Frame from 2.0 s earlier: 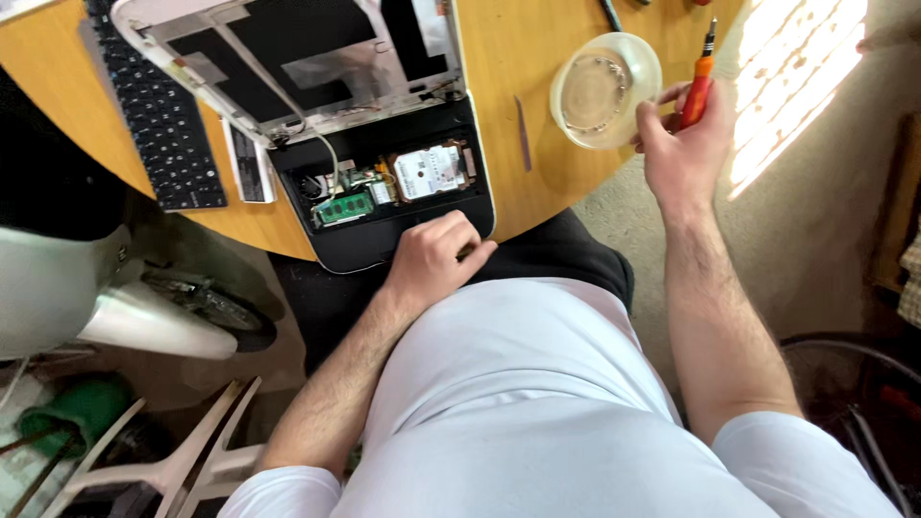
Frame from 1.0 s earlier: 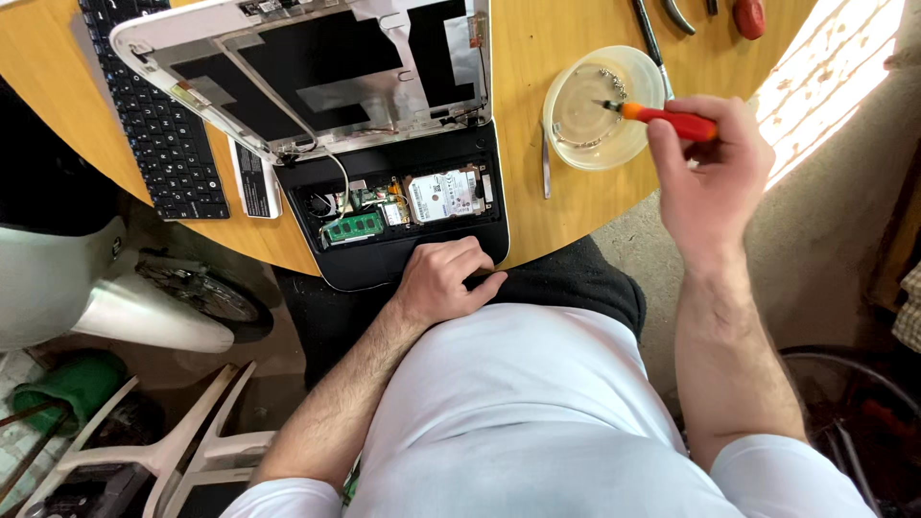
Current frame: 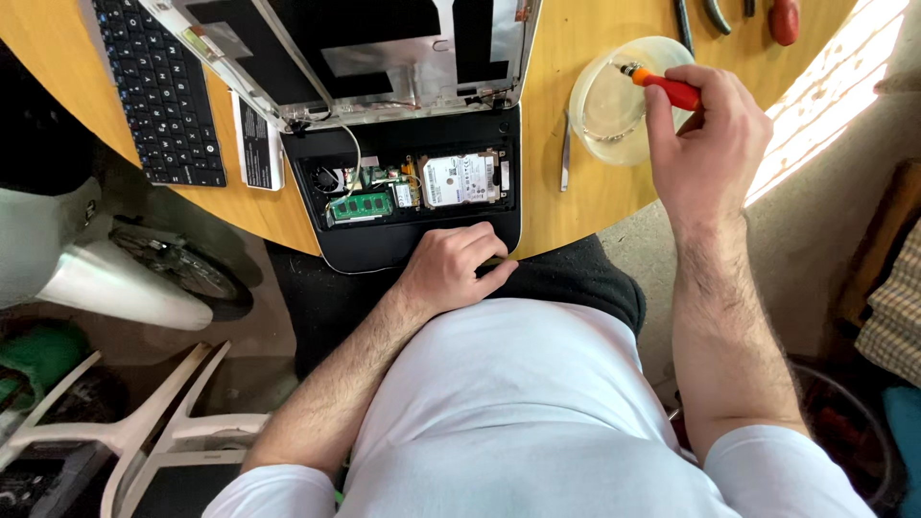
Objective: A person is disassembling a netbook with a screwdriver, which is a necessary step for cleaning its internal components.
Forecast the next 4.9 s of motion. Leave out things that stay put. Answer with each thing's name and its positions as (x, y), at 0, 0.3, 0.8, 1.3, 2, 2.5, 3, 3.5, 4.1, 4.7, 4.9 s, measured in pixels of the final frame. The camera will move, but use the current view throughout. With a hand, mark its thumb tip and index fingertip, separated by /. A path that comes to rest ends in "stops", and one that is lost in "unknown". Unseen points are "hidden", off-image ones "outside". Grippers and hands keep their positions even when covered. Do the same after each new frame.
red and orange screwdriver: (662, 86) (672, 93) (582, 204) (563, 190) (554, 209) (544, 212) (545, 214) (553, 225) (584, 288) (578, 301) (563, 305)
tiny metal screw: hidden hidden (527, 193) (519, 161) (513, 197) (498, 202) (492, 207) (494, 214) (507, 254) stops
left hand: (514, 258)/(494, 260) (511, 257)/(496, 260) (511, 266)/(491, 271) (497, 222)/(481, 228) (494, 202)/(478, 158) (487, 205)/(463, 165) (482, 208)/(460, 173) (484, 216)/(460, 188) (495, 251)/(472, 220) (493, 251)/(471, 226) (491, 252)/(469, 228)
right hand: (655, 82)/(669, 86) (666, 90)/(672, 91) (587, 200)/(586, 196) (565, 194)/(569, 180) (566, 206)/(557, 199) (555, 209)/(547, 205) (552, 210)/(546, 203) (538, 232)/(551, 209) (550, 289)/(576, 284) (549, 293)/(569, 298) (544, 299)/(553, 318)

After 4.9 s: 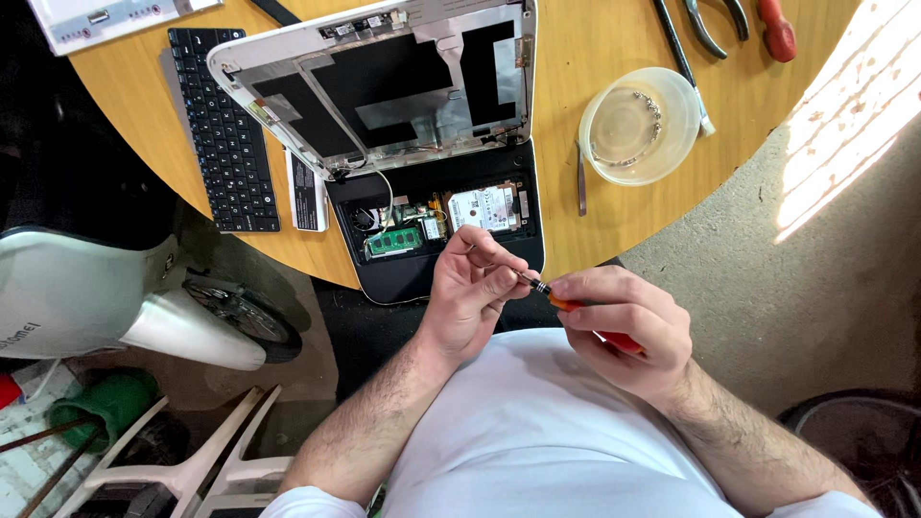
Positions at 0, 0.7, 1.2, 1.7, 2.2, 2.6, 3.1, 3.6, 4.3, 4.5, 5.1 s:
red and orange screwdriver: (578, 312) (589, 307) (592, 302) (591, 304) (593, 306) (595, 254) (554, 208) (548, 203) stops
tiny metal screw: (520, 275) (526, 267) (526, 272) (527, 274) (528, 278) (533, 236) hidden hidden hidden hidden hidden
left hand: (512, 272)/(491, 252) (522, 272)/(501, 245) (519, 270)/(499, 246) (521, 273)/(498, 247) (526, 279)/(504, 253) (522, 239)/(516, 236) (543, 204)/(512, 181) (534, 194)/(507, 167) (532, 191)/(505, 160) (531, 192)/(505, 159) (533, 194)/(514, 170)
right hand: (561, 309)/(569, 324) (568, 301)/(573, 310) (569, 299)/(583, 308) (567, 299)/(583, 309) (567, 300)/(582, 307) (559, 252)/(591, 243) (548, 208)/(557, 201) (540, 204)/(548, 202) (541, 203)/(548, 202) (541, 203)/(547, 202) (538, 200)/(541, 192)

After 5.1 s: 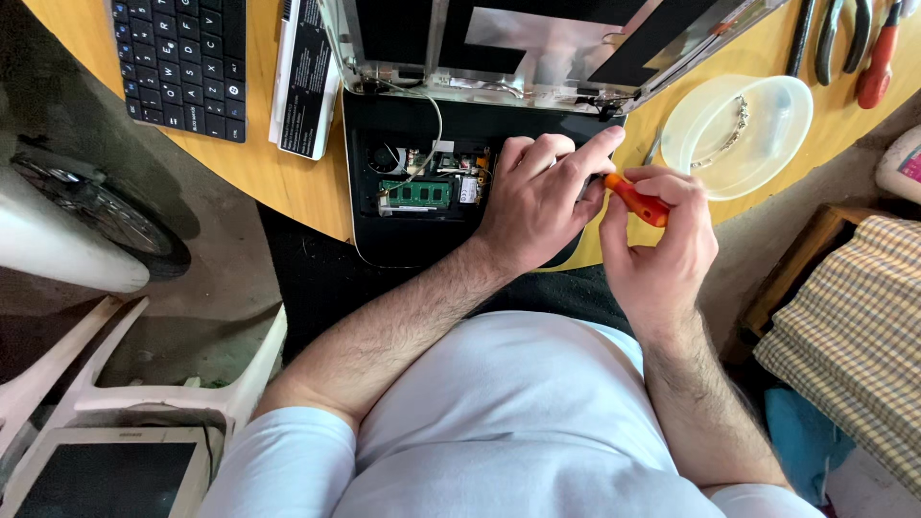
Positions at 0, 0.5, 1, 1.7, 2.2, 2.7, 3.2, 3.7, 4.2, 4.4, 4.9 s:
red and orange screwdriver: (633, 197) (630, 196) (625, 188) (603, 184) (616, 186) hidden hidden hidden hidden hidden hidden
left hand: (611, 181)/(616, 153) (608, 179)/(616, 157) (605, 177)/(615, 159) (602, 176)/(613, 157) (593, 176)/(616, 135) (601, 183)/(622, 155) (606, 183)/(628, 150) (597, 183)/(630, 146) (607, 184)/(625, 136) (605, 185)/(632, 138) (603, 180)/(628, 143)
right hand: (621, 193)/(642, 190) (621, 189)/(628, 188) (633, 190)/(630, 192) (620, 206)/(627, 214) (617, 193)/(646, 217) (622, 206)/(632, 211) (623, 207)/(643, 197) (619, 207)/(630, 215) (621, 200)/(645, 208) (636, 196)/(642, 216) (632, 195)/(633, 214)

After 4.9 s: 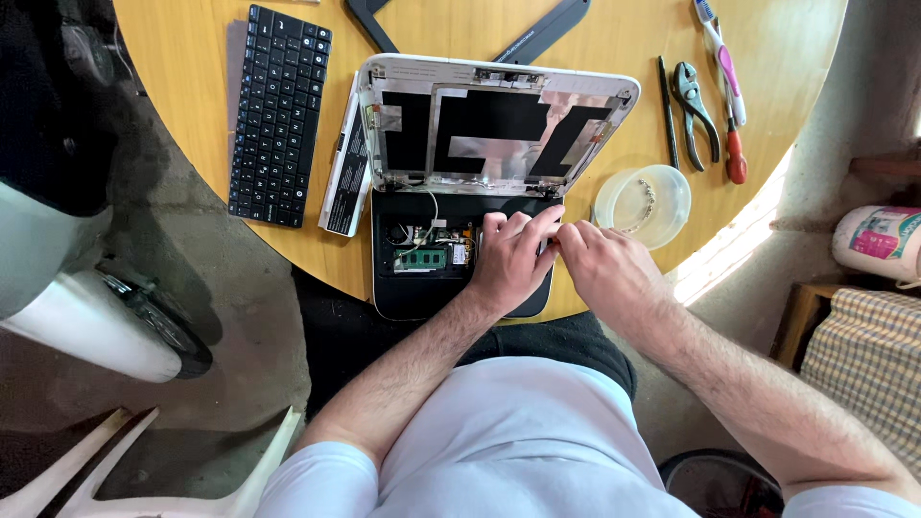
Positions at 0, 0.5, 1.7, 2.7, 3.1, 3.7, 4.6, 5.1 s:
red and orange screwdriver: hidden hidden (686, 244) (704, 257) (616, 295) (612, 293) (636, 323) (642, 356)
tiny metal screw: hidden hidden hidden hidden (569, 302) (564, 295) (573, 318) (566, 344)
left hand: (554, 241)/(561, 210) (557, 244)/(567, 213) (648, 256)/(659, 178) (640, 265)/(626, 211) (580, 310)/(562, 258) (567, 305)/(541, 255) (562, 322)/(536, 267) (557, 350)/(532, 282)
right hand: (570, 244)/(573, 257) (573, 254)/(573, 258) (671, 238)/(687, 234) (700, 249)/(714, 248) (634, 288)/(632, 283) (627, 287)/(629, 280) (647, 321)/(654, 314) (650, 361)/(660, 353)

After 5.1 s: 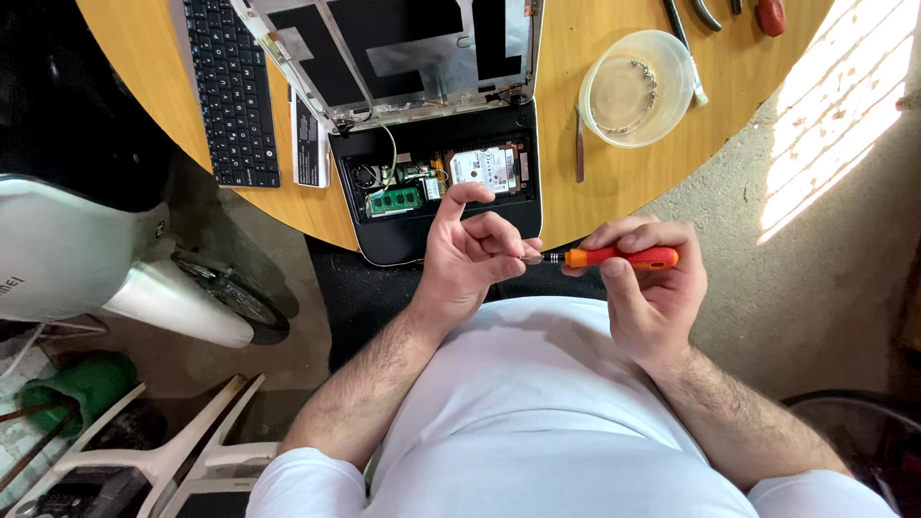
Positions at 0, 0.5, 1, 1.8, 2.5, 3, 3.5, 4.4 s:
red and orange screwdriver: (607, 258) (603, 269) (591, 220) (552, 201) (544, 199) (542, 197) (529, 194) (523, 194)
tiny metal screw: (525, 258) (521, 258) (534, 207) hidden hidden hidden hidden hidden
left hand: (523, 267)/(489, 197) (523, 267)/(484, 198) (536, 212)/(504, 165) (538, 188)/(517, 141) (535, 190)/(514, 138) (534, 188)/(517, 139) (531, 191)/(523, 146) (548, 199)/(527, 153)
right hand: (613, 260)/(634, 251) (607, 273)/(629, 266) (579, 220)/(599, 217) (540, 203)/(548, 198) (533, 198)/(539, 195) (530, 196)/(538, 191) (531, 202)/(534, 195) (521, 200)/(528, 197)

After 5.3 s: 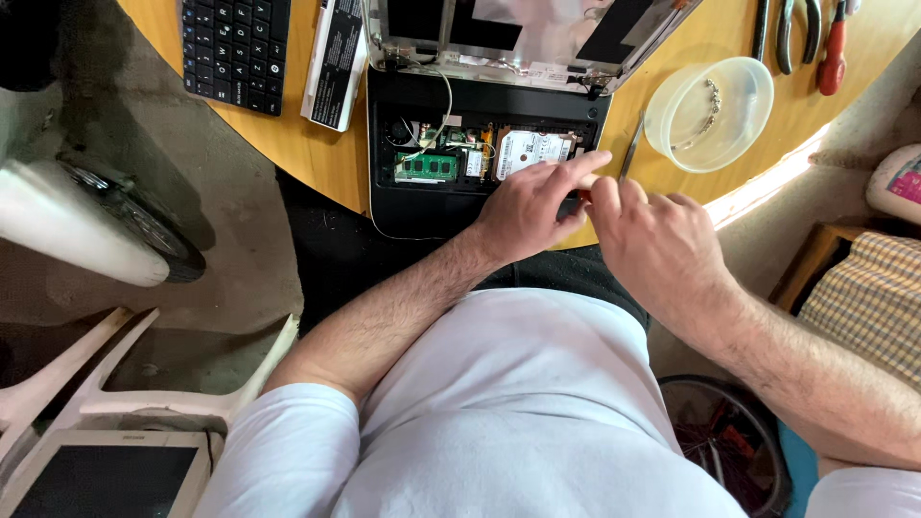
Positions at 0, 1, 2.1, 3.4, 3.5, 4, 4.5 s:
red and orange screwdriver: (587, 197) hidden (588, 192) hidden hidden (596, 194) (659, 231)
left hand: (596, 203)/(606, 156) (598, 201)/(603, 148) (594, 200)/(601, 136) (594, 194)/(597, 150) (591, 193)/(596, 147) (597, 200)/(610, 165) (643, 231)/(646, 216)
right hand: (604, 209)/(617, 209) (592, 197)/(614, 207) (601, 198)/(612, 206) (613, 200)/(615, 209) (612, 201)/(613, 211) (611, 206)/(621, 220) (646, 230)/(652, 220)

